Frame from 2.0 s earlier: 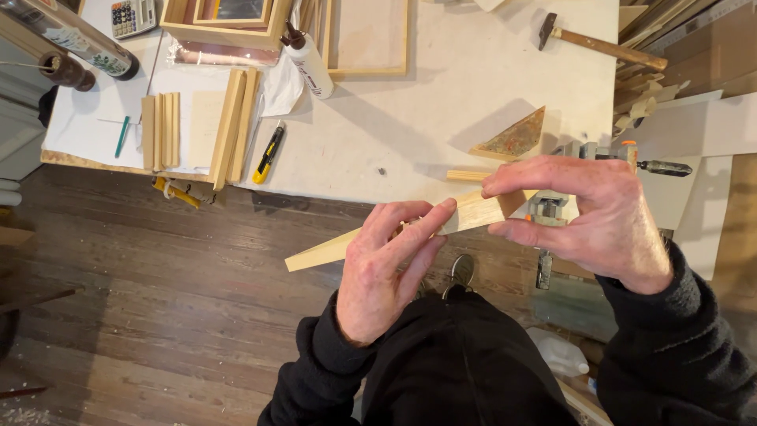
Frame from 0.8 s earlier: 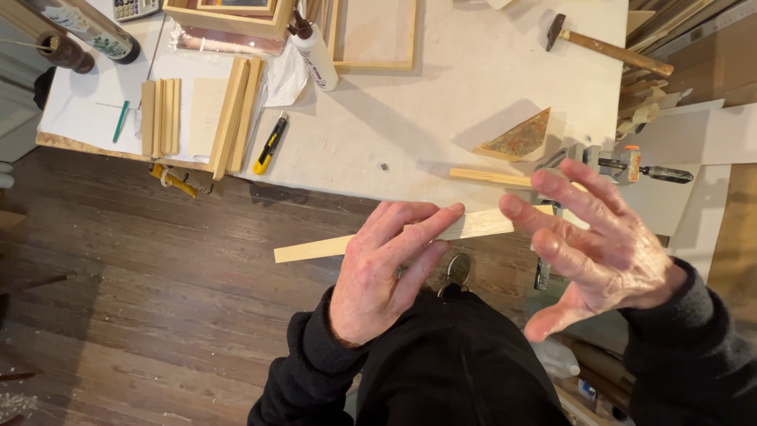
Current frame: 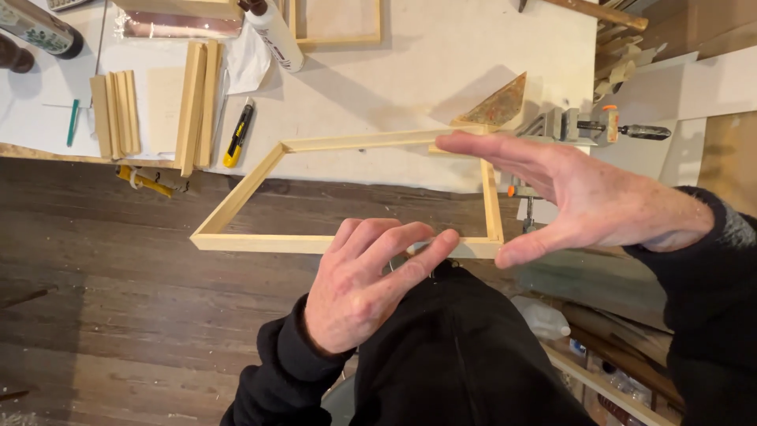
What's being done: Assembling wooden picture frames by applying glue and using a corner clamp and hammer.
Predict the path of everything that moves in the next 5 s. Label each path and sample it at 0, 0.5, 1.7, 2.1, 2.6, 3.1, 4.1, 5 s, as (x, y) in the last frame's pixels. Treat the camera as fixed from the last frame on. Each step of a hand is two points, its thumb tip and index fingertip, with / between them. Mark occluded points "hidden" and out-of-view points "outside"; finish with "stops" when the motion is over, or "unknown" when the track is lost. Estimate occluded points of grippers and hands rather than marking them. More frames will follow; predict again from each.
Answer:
light wooden picture frame: (367, 194) (392, 222) (373, 122) (368, 68) outside outside (337, 24) (337, 24)
yellow and black utility knife: (239, 134) (239, 134) (239, 134) (239, 134) (239, 134) (239, 134) (239, 134) (395, 201)
left hand: (417, 279)/(453, 233) (416, 265)/(433, 226) (241, 106)/(245, 77) (234, 56)/(241, 30) outside unknown
right hand: (504, 267)/(447, 140) (564, 214)/(551, 202) (541, 187)/(508, 156) (525, 153)/(504, 114) (495, 28)/(471, 2) outside (418, 53)/(414, 47) (494, 201)/(482, 169)

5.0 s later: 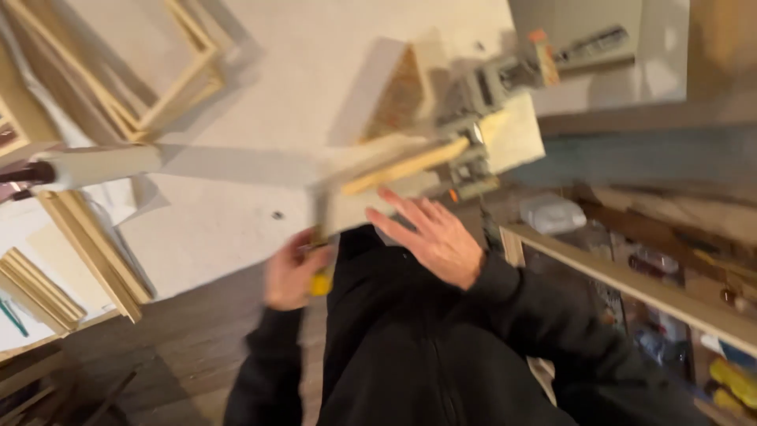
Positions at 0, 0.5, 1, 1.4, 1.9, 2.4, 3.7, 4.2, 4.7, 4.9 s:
yellow and black utility knife: (319, 251) (544, 159) (550, 146) (540, 156) (547, 157) (548, 160) (548, 137) stops
left hand: (319, 254)/(310, 235) (490, 160)/(479, 130) (470, 153)/(473, 122) (471, 153)/(474, 121) (471, 151)/(474, 122) (471, 154)/(474, 122) (469, 156)/(472, 126) stops
right hand: (412, 234)/(378, 209) (530, 150)/(522, 125) (530, 138)/(520, 119) (524, 134)/(515, 118) (523, 132)/(518, 120) (531, 133)/(520, 124) (517, 131)/(516, 114) (515, 132)/(516, 117) stops

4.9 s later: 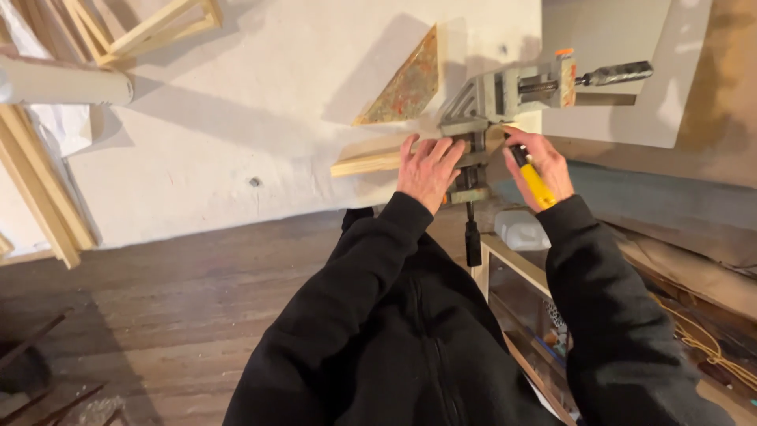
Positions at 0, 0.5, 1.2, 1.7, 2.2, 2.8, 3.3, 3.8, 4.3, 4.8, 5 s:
yellow and black utility knife: (531, 175) (521, 186) (523, 188) (567, 207) (421, 250) (189, 235) (150, 228) (144, 222) stops
long pine strip: hidden hidden hidden hidden hidden (43, 236) (60, 197) (64, 195) (63, 200) (31, 215) (145, 227)
long pine strip: hidden hidden hidden hidden hidden (53, 233) (72, 194) (77, 192) (75, 199) (46, 212) (163, 224)
left hand: (452, 175)/(460, 148) (451, 174)/(460, 145) (451, 171)/(459, 141) (491, 234)/(487, 203) (266, 298)/(278, 297) (95, 290)/(113, 301) (106, 221)/(79, 216) (102, 219)/(85, 215) (97, 219)/(76, 211) (67, 227)/(52, 220) (161, 245)/(153, 229)
right hand: (501, 164)/(504, 151) (505, 164)/(506, 151) (508, 165)/(507, 156) (542, 208)/(540, 197) (382, 275)/(379, 272) (182, 254)/(156, 253) (148, 240)/(123, 246) (186, 270)/(174, 266) (203, 260)/(199, 255) (213, 261)/(213, 254) (225, 250)/(228, 238)

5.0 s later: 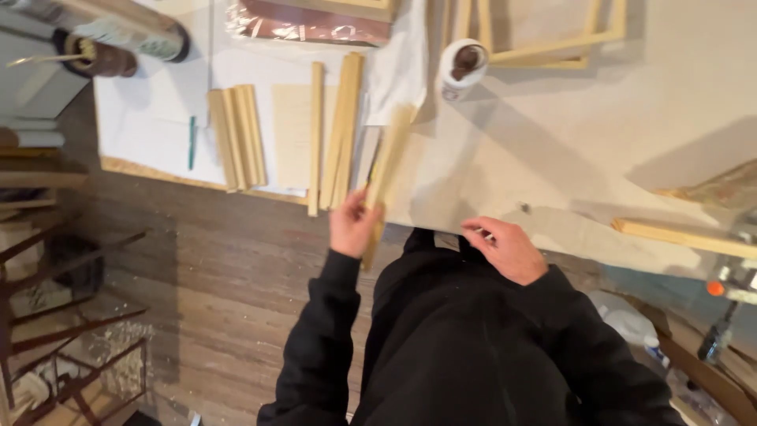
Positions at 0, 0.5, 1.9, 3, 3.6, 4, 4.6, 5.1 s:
long pine strip: (386, 183) (484, 157) (456, 161) (488, 149) (494, 151) (589, 205) (630, 223) (592, 223)
long pine strip: (390, 186) (496, 160) stops
short pine strip: (222, 140) (222, 140) (220, 138) (534, 182) (635, 203) (660, 225) (667, 206) (641, 199)
short pine strip: hidden hidden (226, 139) (497, 133) (500, 135) (536, 164) stops
left hand: (376, 203)/(370, 185) (461, 185)/(462, 165) (227, 147)/(212, 140) (478, 171)/(479, 154) (490, 161)/(490, 140) (567, 221)/(602, 175) (590, 238)/(635, 193) (613, 229)/(646, 188)
right hand: (468, 235)/(465, 224) (498, 182)/(499, 176) (449, 231)/(449, 221) (531, 179)/(526, 185) (642, 231)/(632, 198) (678, 240)/(689, 221) (679, 195)/(680, 172) (650, 193)/(651, 170)

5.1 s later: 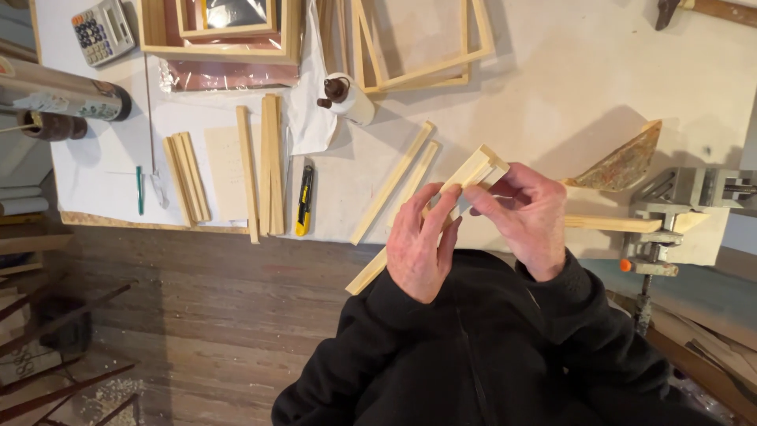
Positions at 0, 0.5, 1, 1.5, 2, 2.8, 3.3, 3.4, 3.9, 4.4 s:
white glue bottle with brown nozzle: (349, 99) (349, 99) (349, 99) (349, 99) (349, 99) (349, 99) (349, 99) (349, 99) (350, 161) (545, 58)
long pine strip: (418, 220) (412, 220) (409, 219) (408, 221) (400, 221) (388, 226) (343, 244) (318, 258) (262, 335) (294, 281)
short pine strip: (467, 195) (463, 196) (460, 195) (459, 195) (448, 194) (436, 199) (380, 209) (354, 224) (277, 286) (317, 238)
left hand: (453, 224)/(453, 185) (450, 225)/(447, 191) (449, 225)/(442, 192) (448, 224)/(440, 192) (439, 225)/(429, 191) (428, 226)/(415, 199) (378, 236)/(364, 212) (354, 246)/(337, 226) (288, 299)/(260, 287) (329, 256)/(309, 237)
right hand: (472, 189)/(475, 170) (471, 188)/(478, 168) (469, 188)/(475, 169) (467, 188)/(473, 169) (454, 184)/(461, 170) (442, 183)/(450, 172) (424, 150)/(394, 168) (404, 129)/(358, 163) (360, 136)/(346, 141) (497, 111)/(518, 64)

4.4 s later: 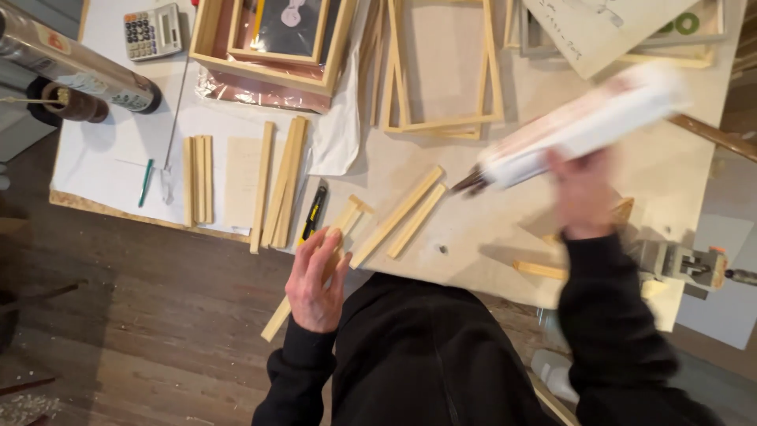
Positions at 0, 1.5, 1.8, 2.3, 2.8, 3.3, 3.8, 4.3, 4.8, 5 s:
white glue bottle with brown nozzle: (574, 128) (625, 163) (618, 165) (611, 158) (599, 140) (444, 128) (399, 131) (405, 133) stops
long pine strip: (311, 270) (377, 258) (375, 257) (376, 256) (374, 256) (337, 277) (332, 282) (382, 273) (422, 280) (423, 285)
short pine strip: (341, 234) (439, 248) (437, 249) (437, 250) (436, 249) (393, 261) (384, 266) (435, 276) (478, 295) (481, 302)
left hand: (346, 255)/(335, 231) (420, 271)/(430, 237) (419, 271)/(428, 238) (420, 272)/(429, 238) (416, 272)/(426, 239) (381, 284)/(384, 251) (374, 290)/(370, 256) (412, 298)/(423, 264) (449, 312)/(469, 278) (451, 319)/(471, 283)
right hand: (523, 163)/(549, 128) (612, 188)/(611, 143) (602, 191)/(612, 140) (591, 180)/(613, 123) (577, 161)/(589, 120) (432, 140)/(421, 121) (401, 154)/(398, 156) (516, 256)/(486, 238) (554, 299)/(530, 283) (556, 279)/(530, 265)

